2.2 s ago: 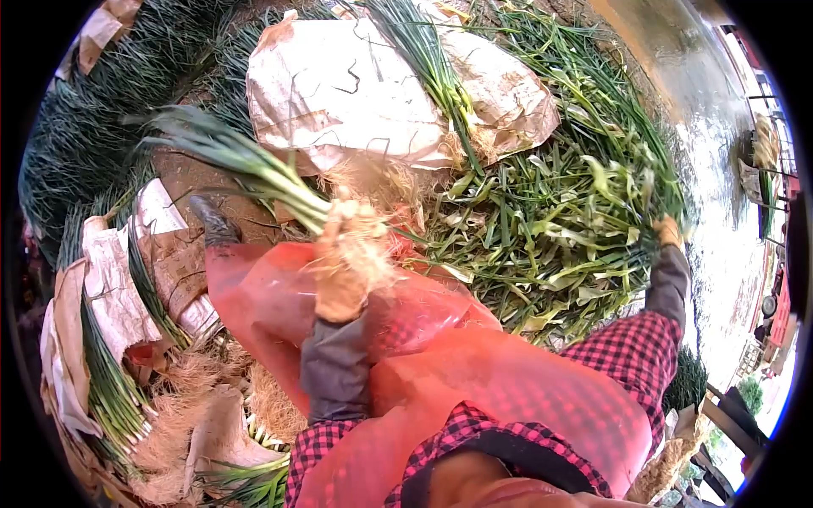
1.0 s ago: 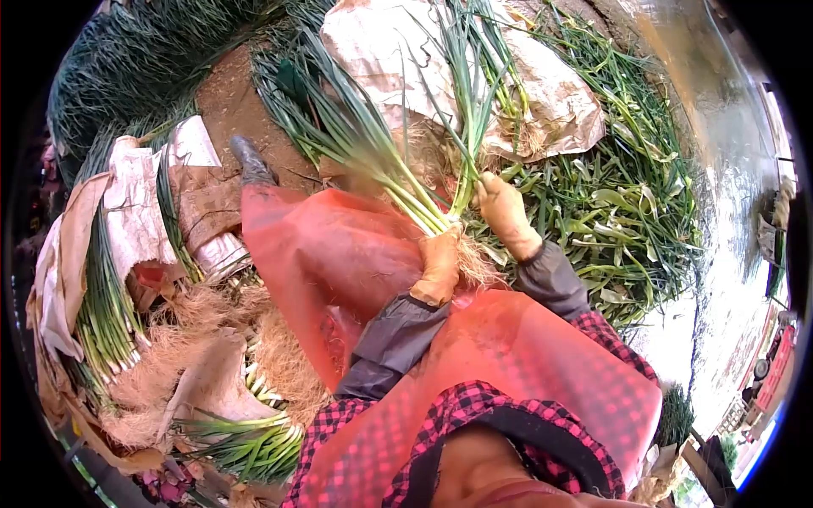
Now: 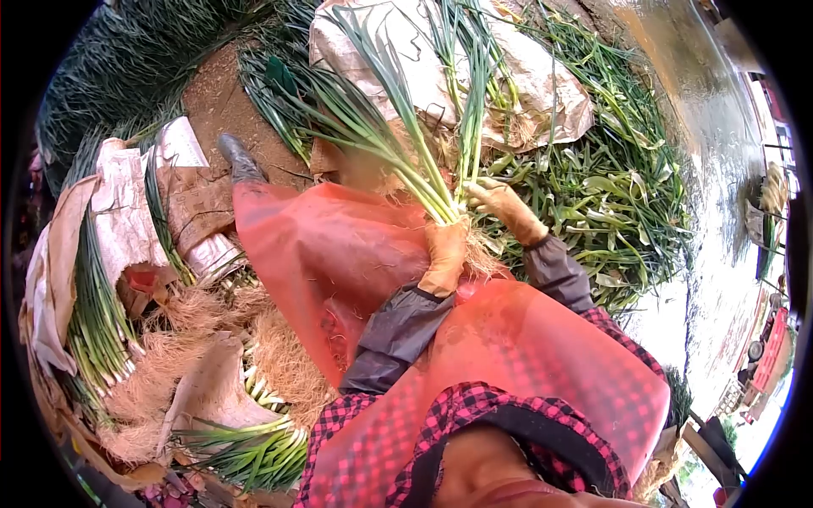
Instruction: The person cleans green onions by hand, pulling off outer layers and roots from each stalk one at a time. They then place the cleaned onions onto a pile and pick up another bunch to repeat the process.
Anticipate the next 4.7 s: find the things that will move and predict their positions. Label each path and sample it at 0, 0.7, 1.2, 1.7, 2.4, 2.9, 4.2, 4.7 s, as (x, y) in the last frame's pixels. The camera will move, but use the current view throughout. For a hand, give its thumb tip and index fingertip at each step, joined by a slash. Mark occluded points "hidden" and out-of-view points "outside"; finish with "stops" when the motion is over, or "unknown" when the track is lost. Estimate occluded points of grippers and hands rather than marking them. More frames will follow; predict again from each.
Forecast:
large bunch of green onions: (413, 171) (410, 165) (417, 175) (406, 173) (407, 170) (331, 170) (368, 172) (376, 166)
left hand: (465, 216)/(460, 210) (455, 203)/(467, 198) (462, 209)/(469, 210) (461, 205)/(465, 215) (465, 208)/(470, 207) (372, 184)/(390, 173) (435, 196)/(436, 187) (441, 197)/(439, 188)
right hand: (475, 187)/(471, 180) (523, 186)/(520, 181) (485, 200)/(483, 200) (501, 171)/(480, 174) (481, 164)/(469, 163) (475, 108)/(478, 104) (470, 124)/(472, 109) (489, 130)/(486, 132)

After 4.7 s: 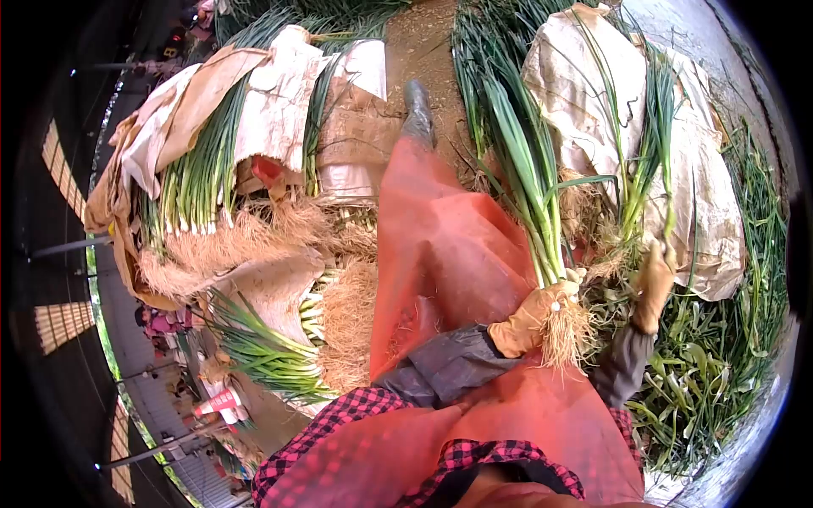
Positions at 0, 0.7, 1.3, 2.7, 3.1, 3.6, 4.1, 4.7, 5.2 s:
large bunch of green onions: (540, 218) (550, 228) (540, 238) (543, 237) (546, 248) (532, 243) (547, 234) (548, 253) (543, 249)
left hand: (574, 288)/(577, 277) (579, 298)/(578, 297) (569, 307)/(573, 303) (566, 304)/(573, 308) (556, 322)/(572, 315) (541, 326)/(562, 308) (559, 315)/(571, 301) (565, 318)/(576, 322) (561, 316)/(572, 322)
right hand: (650, 244)/(646, 243) (604, 308)/(603, 309) (589, 277)/(587, 281) (624, 310)/(626, 303) (616, 214)/(624, 198) (722, 152)/(715, 144) (648, 240)/(643, 237) (655, 311)/(647, 301) (595, 306)/(588, 299)

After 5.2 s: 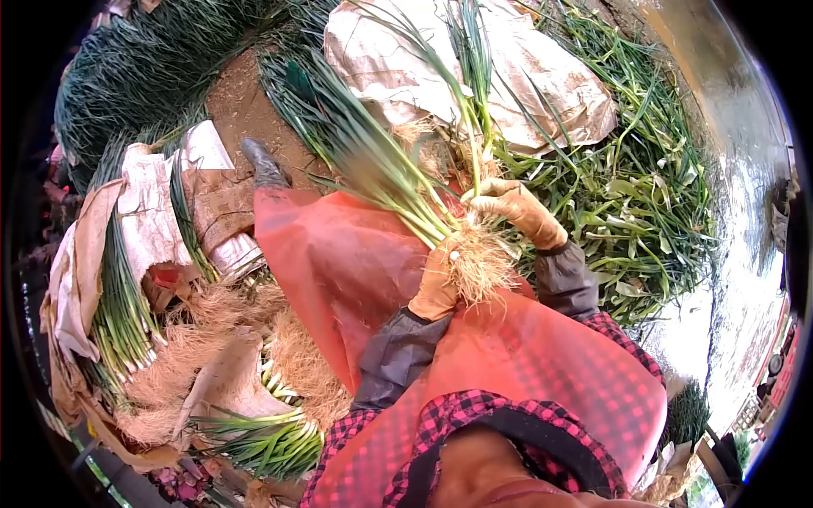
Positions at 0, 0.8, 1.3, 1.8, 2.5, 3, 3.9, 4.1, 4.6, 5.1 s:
large bunch of green onions: (404, 193) (410, 190) (354, 172) (408, 181) (417, 190) (415, 189) (412, 190) (415, 189) (398, 177) (405, 187)
loose green onion stalks: (480, 91) (480, 91) (480, 91) (470, 120) (473, 147) (485, 150) (461, 149) (469, 142) hidden hidden
left hand: (458, 234)/(472, 232) (444, 234)/(449, 234) (403, 248)/(404, 239) (476, 233)/(482, 219) (468, 232)/(479, 225) (464, 230)/(480, 224) (464, 228)/(482, 224) (461, 229)/(482, 219) (476, 248)/(480, 225) (463, 231)/(484, 224)
right hand: (477, 204)/(469, 204) (442, 131)/(431, 132) (547, 81)/(546, 85) (478, 155)/(474, 151) (497, 211)/(487, 193) (483, 230)/(484, 231) (595, 184)/(583, 189) (523, 170)/(507, 171) (450, 184)/(456, 190) (585, 166)/(606, 162)

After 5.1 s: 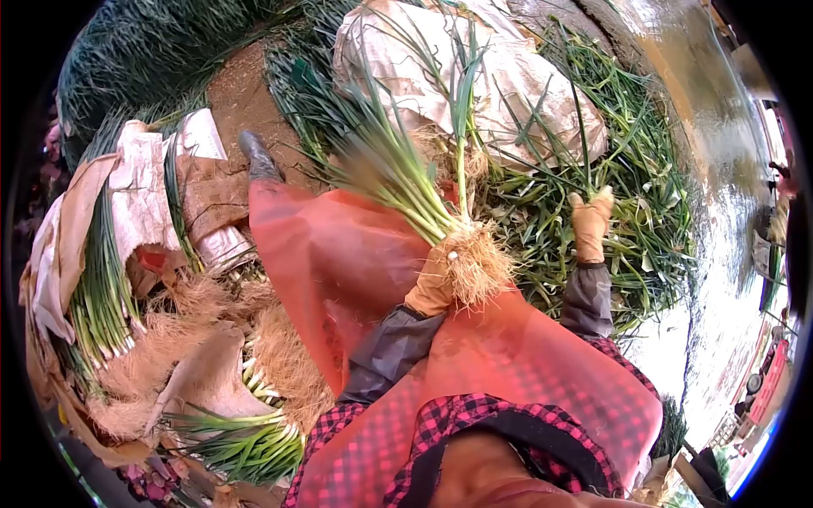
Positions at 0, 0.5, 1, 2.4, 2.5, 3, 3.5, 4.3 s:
left hand: (461, 237)/(482, 231) (472, 256)/(478, 241) (446, 230)/(456, 212) (460, 234)/(482, 227) (460, 232)/(484, 226) (461, 236)/(472, 227) (455, 229)/(471, 227) (462, 243)/(475, 240)
right hand: (576, 185)/(596, 182) (482, 197)/(475, 199) (474, 129)/(476, 131) (556, 190)/(546, 187) (558, 193)/(574, 183) (470, 208)/(472, 207) (481, 238)/(477, 239) (453, 182)/(460, 182)

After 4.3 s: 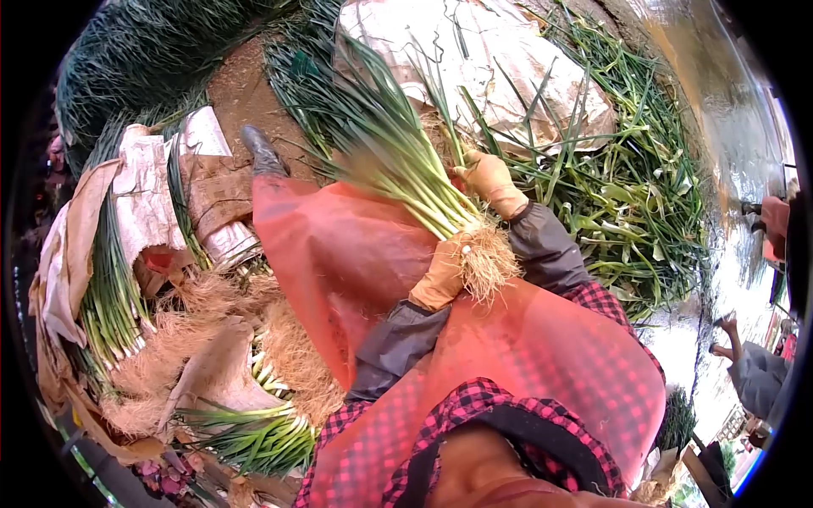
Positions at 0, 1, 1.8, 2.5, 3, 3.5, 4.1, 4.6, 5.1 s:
large bunch of green onions: (419, 180) (399, 174) (393, 186) (378, 266) (392, 228) (321, 214) (232, 419) (217, 488) (251, 433)
white and tan woven sack: (476, 74) (476, 74) (476, 74) (476, 74) (476, 74) (476, 74) (476, 74) (476, 74) (451, 74)
left hand: (467, 233)/(481, 229) (446, 223)/(468, 213) (431, 242)/(452, 231) (370, 383)/(405, 345) (376, 356)/(411, 325) (353, 311)/(381, 265) unknown
right hand: (458, 170)/(465, 169) (473, 201)/(474, 202) (464, 216)/(466, 225) (451, 107)/(437, 98) (474, 92)/(470, 92) (524, 125)/(506, 95) (504, 134)/(479, 113) (389, 183)/(380, 176) (432, 173)/(435, 165)

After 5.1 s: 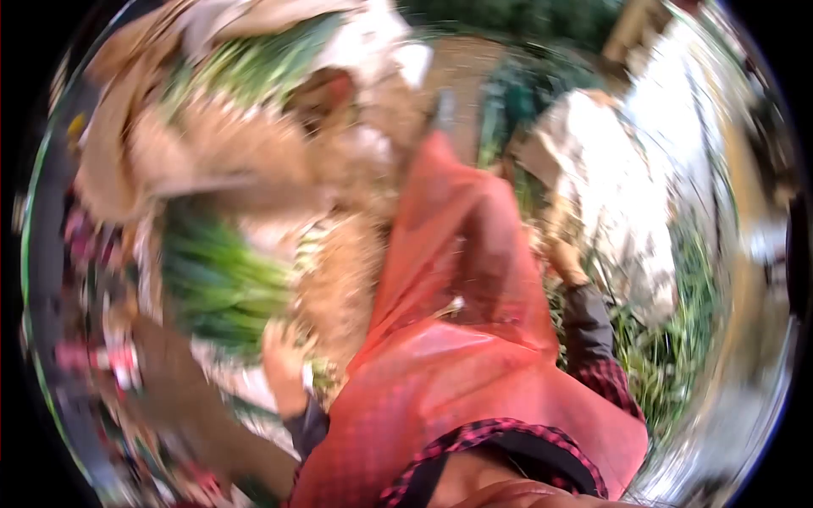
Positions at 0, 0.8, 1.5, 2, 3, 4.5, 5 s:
white and tan woven sack: (607, 197) (726, 203) (686, 192) stops
small bunch of green onions: hidden hidden (549, 145) (556, 217) (565, 211) (546, 209) (550, 204)
left hand: (276, 337)/(275, 314) (527, 156)/(524, 138) (547, 227)/(550, 219) (560, 281)/(557, 274) (551, 261)/(554, 264) (551, 274)/(553, 270) (543, 253)/(552, 260)

